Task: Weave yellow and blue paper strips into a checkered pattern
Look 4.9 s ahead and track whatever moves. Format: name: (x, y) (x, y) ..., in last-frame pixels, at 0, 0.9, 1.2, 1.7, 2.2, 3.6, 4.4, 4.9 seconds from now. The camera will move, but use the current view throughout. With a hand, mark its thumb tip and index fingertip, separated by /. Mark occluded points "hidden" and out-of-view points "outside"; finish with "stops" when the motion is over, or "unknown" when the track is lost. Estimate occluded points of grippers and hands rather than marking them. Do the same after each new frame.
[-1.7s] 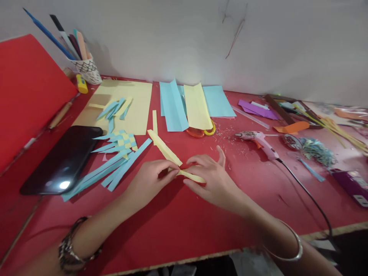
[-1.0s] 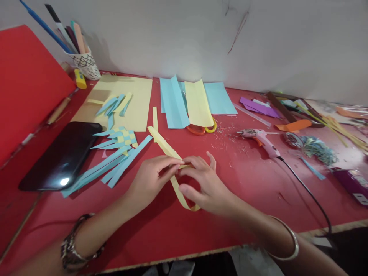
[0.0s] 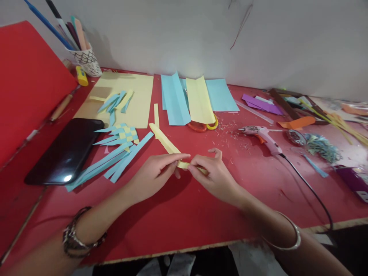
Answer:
folded yellow paper strip: (185, 166) (185, 165) (186, 167) (187, 167) (194, 154) (187, 165) (193, 148) (193, 142)
left hand: (176, 162)/(189, 158) (183, 167)/(190, 166) (183, 168)/(189, 174) (182, 166)/(184, 174) (173, 152)/(175, 160) (183, 166)/(183, 174) (165, 149)/(165, 156) (161, 145)/(163, 150)
right hand: (191, 165)/(197, 176) (191, 167)/(196, 178) (190, 167)/(195, 178) (189, 169)/(194, 178) (205, 154)/(208, 161) (192, 164)/(194, 173) (210, 148)/(212, 156) (217, 139)/(214, 147)

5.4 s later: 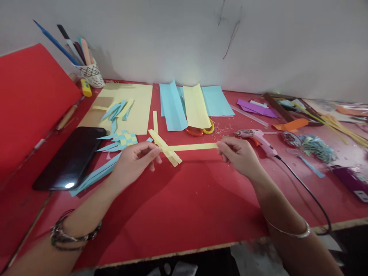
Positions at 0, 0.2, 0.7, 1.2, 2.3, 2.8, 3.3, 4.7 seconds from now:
folded yellow paper strip: (193, 146) (193, 147) (221, 200) (174, 161) (198, 159) (204, 156) (201, 146) (202, 165)
folded blue paper strip: (149, 140) (149, 140) (142, 147) (138, 142) (179, 160) (180, 158) (176, 146) (180, 156)
left hand: (158, 149)/(158, 157) (158, 147)/(157, 156) (146, 150)/(140, 150) (145, 142)/(136, 150) (181, 155)/(180, 163) (186, 167)/(188, 175) (177, 154)/(179, 164) (184, 162)/(178, 170)
right hand: (216, 144)/(221, 156) (218, 146)/(225, 159) (229, 161)/(229, 174) (197, 158)/(198, 160) (212, 152)/(213, 156) (220, 148)/(221, 151) (229, 150)/(228, 153) (226, 143)/(222, 147)

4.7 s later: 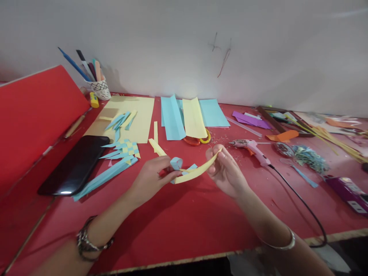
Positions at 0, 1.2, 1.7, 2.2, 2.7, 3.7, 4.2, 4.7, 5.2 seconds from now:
folded yellow paper strip: (197, 172) (194, 172) (189, 175) (194, 170) (188, 161) (183, 180) (177, 183) (156, 193) (187, 172)
folded blue paper strip: (178, 164) (180, 177) (185, 190) (199, 184) (205, 169) (194, 171) (194, 180) (192, 172) (192, 190)
left hand: (181, 169)/(175, 177) (187, 185)/(183, 187) (186, 181)/(176, 186) (182, 180)/(168, 185) (171, 172)/(159, 180) (184, 174)/(176, 181) (186, 174)/(184, 169) (175, 168)/(174, 175) (182, 175)/(177, 191)
right hand: (218, 153)/(215, 156) (182, 188)/(178, 187) (184, 191)/(178, 188) (189, 174)/(188, 180) (198, 161)/(200, 169) (193, 172)/(193, 178) (192, 179)/(196, 186) (195, 177)/(197, 186) (186, 177)/(181, 167)

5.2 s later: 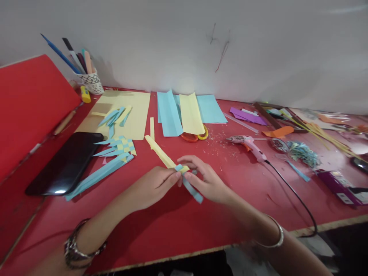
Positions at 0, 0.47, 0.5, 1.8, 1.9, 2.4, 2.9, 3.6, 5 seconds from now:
folded yellow paper strip: (185, 169) (183, 171) (183, 170) (174, 166) (174, 167) (146, 200) (142, 188) (172, 161) (149, 147)
folded blue paper strip: (190, 187) (185, 191) (186, 190) (184, 170) (183, 171) (184, 169) (177, 164) (185, 167) (179, 157)
left hand: (180, 172)/(174, 188) (179, 172)/(176, 192) (179, 172)/(176, 192) (179, 167)/(177, 170) (179, 169)/(177, 170) (174, 159)/(169, 173) (157, 148)/(156, 160) (172, 164)/(170, 174) (154, 148)/(152, 159)
right hand: (184, 173)/(179, 164) (183, 177)/(181, 172) (183, 176)/(180, 171) (184, 168)/(184, 184) (183, 169)/(183, 185) (187, 166)/(180, 182) (184, 172)/(179, 182) (188, 171)/(186, 168) (202, 151)/(202, 164)

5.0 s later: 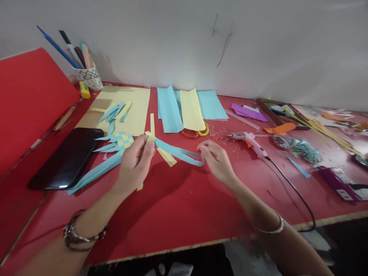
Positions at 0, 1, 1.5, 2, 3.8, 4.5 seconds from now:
folded yellow paper strip: (149, 143) (178, 160) hidden hidden hidden (149, 183)
folded blue paper strip: (179, 153) (183, 165) (182, 176) (180, 191) hidden (168, 147)
folded yellow paper strip: (164, 153) (164, 153) (164, 153) (164, 153) (208, 148) (194, 154)
left hand: (154, 143)/(152, 154) (176, 162)/(175, 176) (176, 169)/(169, 185) (161, 187)/(159, 202) unknown
right hand: (202, 147)/(203, 160) (184, 168)/(182, 182) (181, 171)/(187, 183) (159, 143)/(159, 140) (207, 132)/(208, 145) (192, 148)/(188, 162)

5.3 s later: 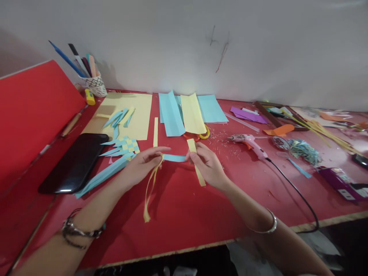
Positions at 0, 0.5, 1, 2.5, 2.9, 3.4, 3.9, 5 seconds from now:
folded yellow paper strip: (151, 186) (141, 190) (143, 190) (136, 192) (140, 181) (144, 181) (148, 180) (161, 179)
folded blue paper strip: (175, 158) (176, 162) (173, 158) (166, 167) (142, 162) (147, 173) (141, 165) (148, 166)
folded yellow paper strip: (196, 162) (183, 152) (181, 155) (198, 146) (201, 143) (188, 153) (188, 151) (182, 163)
left hand: (164, 156)/(170, 152) (162, 157)/(173, 154) (162, 155)/(170, 152) (157, 160)/(159, 164) (154, 152)/(153, 158) (158, 157)/(157, 163) (160, 155)/(152, 162) (159, 152)/(154, 147)
right hand: (190, 153)/(186, 163) (187, 159)/(188, 168) (186, 159)/(182, 166) (201, 147)/(195, 160) (206, 143)/(198, 155) (192, 156)/(188, 163) (188, 156)/(189, 166) (182, 161)/(181, 170)

